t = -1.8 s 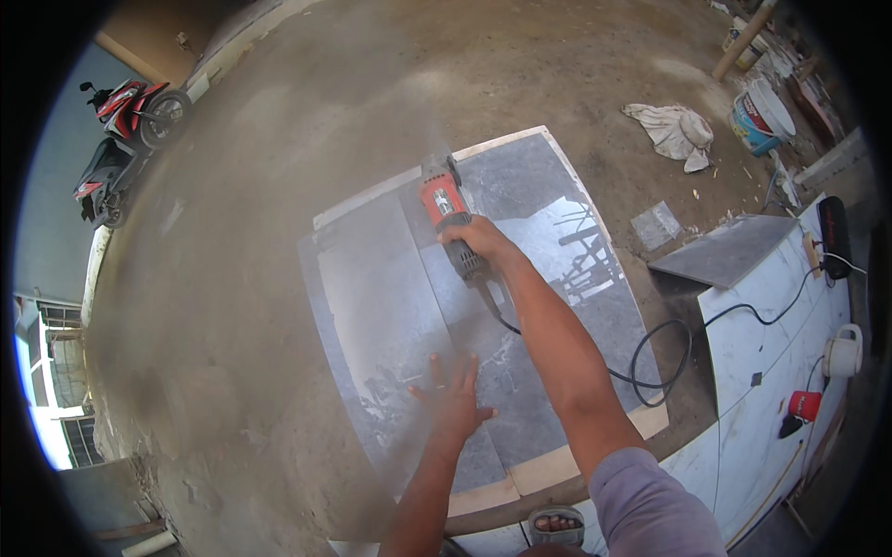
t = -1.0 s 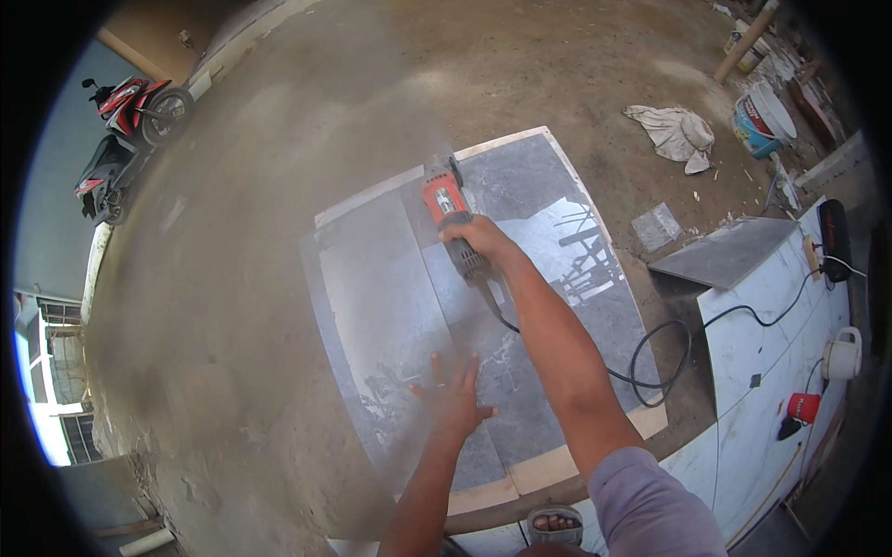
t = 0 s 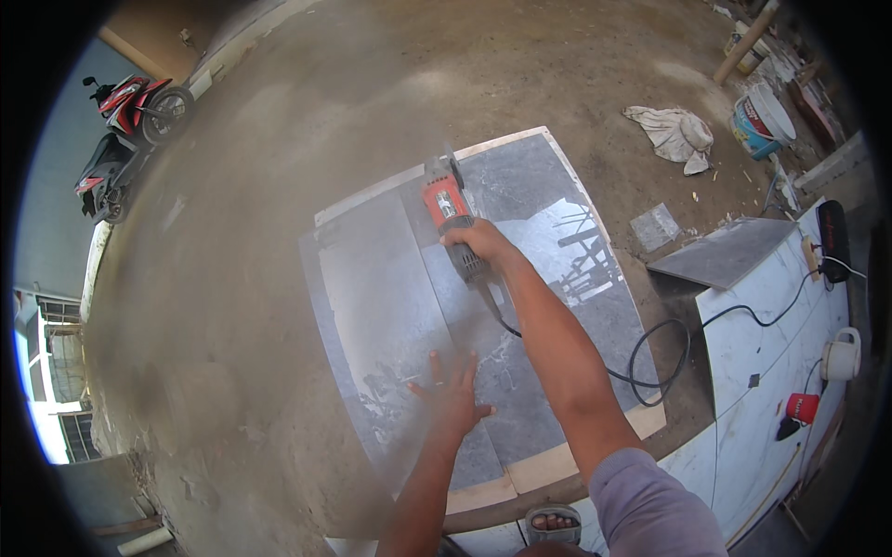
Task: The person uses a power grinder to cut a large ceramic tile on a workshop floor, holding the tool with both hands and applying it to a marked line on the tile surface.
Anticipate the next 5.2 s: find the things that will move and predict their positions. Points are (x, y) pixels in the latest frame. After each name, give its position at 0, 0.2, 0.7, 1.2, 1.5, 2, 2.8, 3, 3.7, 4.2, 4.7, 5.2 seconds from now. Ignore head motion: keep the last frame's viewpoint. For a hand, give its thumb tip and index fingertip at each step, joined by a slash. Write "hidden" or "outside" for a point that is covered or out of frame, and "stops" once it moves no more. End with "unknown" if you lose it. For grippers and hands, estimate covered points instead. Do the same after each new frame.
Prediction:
red and black corded angle grinder: (452, 219) (453, 227) (451, 218) (454, 224) (451, 218) (456, 224) (455, 227) (454, 224) (459, 236) (456, 227) (461, 238) (456, 229)
right hand: (445, 240)/(450, 242) (448, 248)/(452, 246) (445, 241)/(450, 242) (448, 249)/(453, 246) (444, 242)/(449, 242) (448, 249)/(452, 247) (449, 252)/(453, 250) (448, 248)/(452, 248) (453, 260)/(457, 256) (449, 252)/(452, 251) (455, 264)/(458, 260) (451, 254)/(455, 255)

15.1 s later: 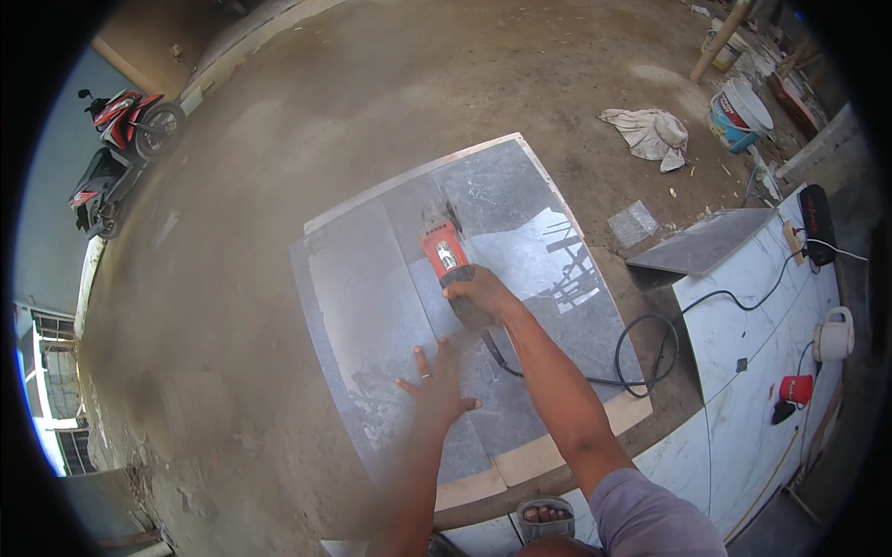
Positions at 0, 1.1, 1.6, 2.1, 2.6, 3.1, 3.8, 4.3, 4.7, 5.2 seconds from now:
red and black corded angle grinder: (452, 266) (448, 260) (454, 274) (450, 266) (451, 270) (455, 279) (455, 282) (452, 273) (457, 286) (455, 280)
right hand: (448, 293)/(450, 285) (444, 286)/(446, 284) (450, 301)/(453, 292) (447, 292)/(448, 288) (448, 295)/(451, 290) (450, 306)/(452, 296) (450, 310)/(453, 301) (449, 299)/(451, 293) (454, 311)/(457, 301) (451, 304)/(454, 297)

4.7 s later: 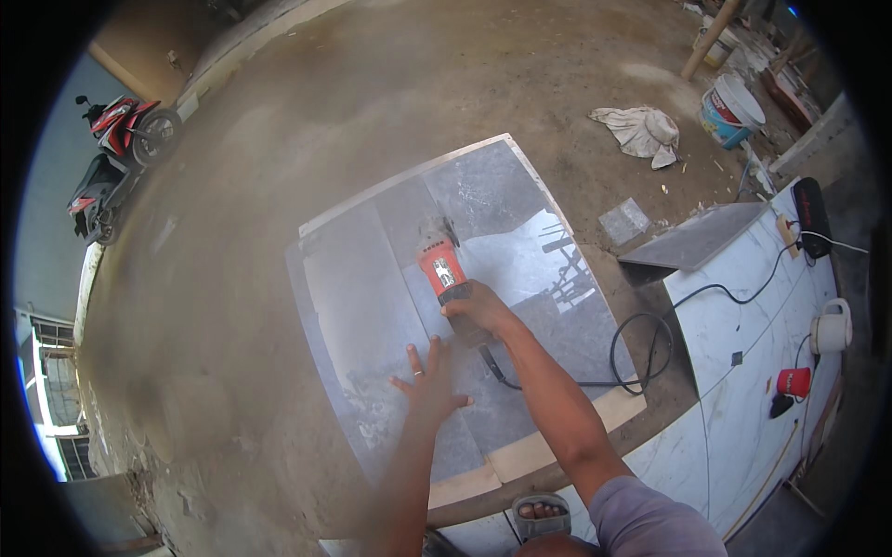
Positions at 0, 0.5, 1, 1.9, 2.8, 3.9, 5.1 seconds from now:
right hand: (446, 309)/(449, 299) (443, 302)/(446, 296) (444, 302)/(447, 297) (445, 310)/(447, 302) (448, 318)/(451, 308) (448, 317)/(451, 306) (451, 328)/(454, 316)

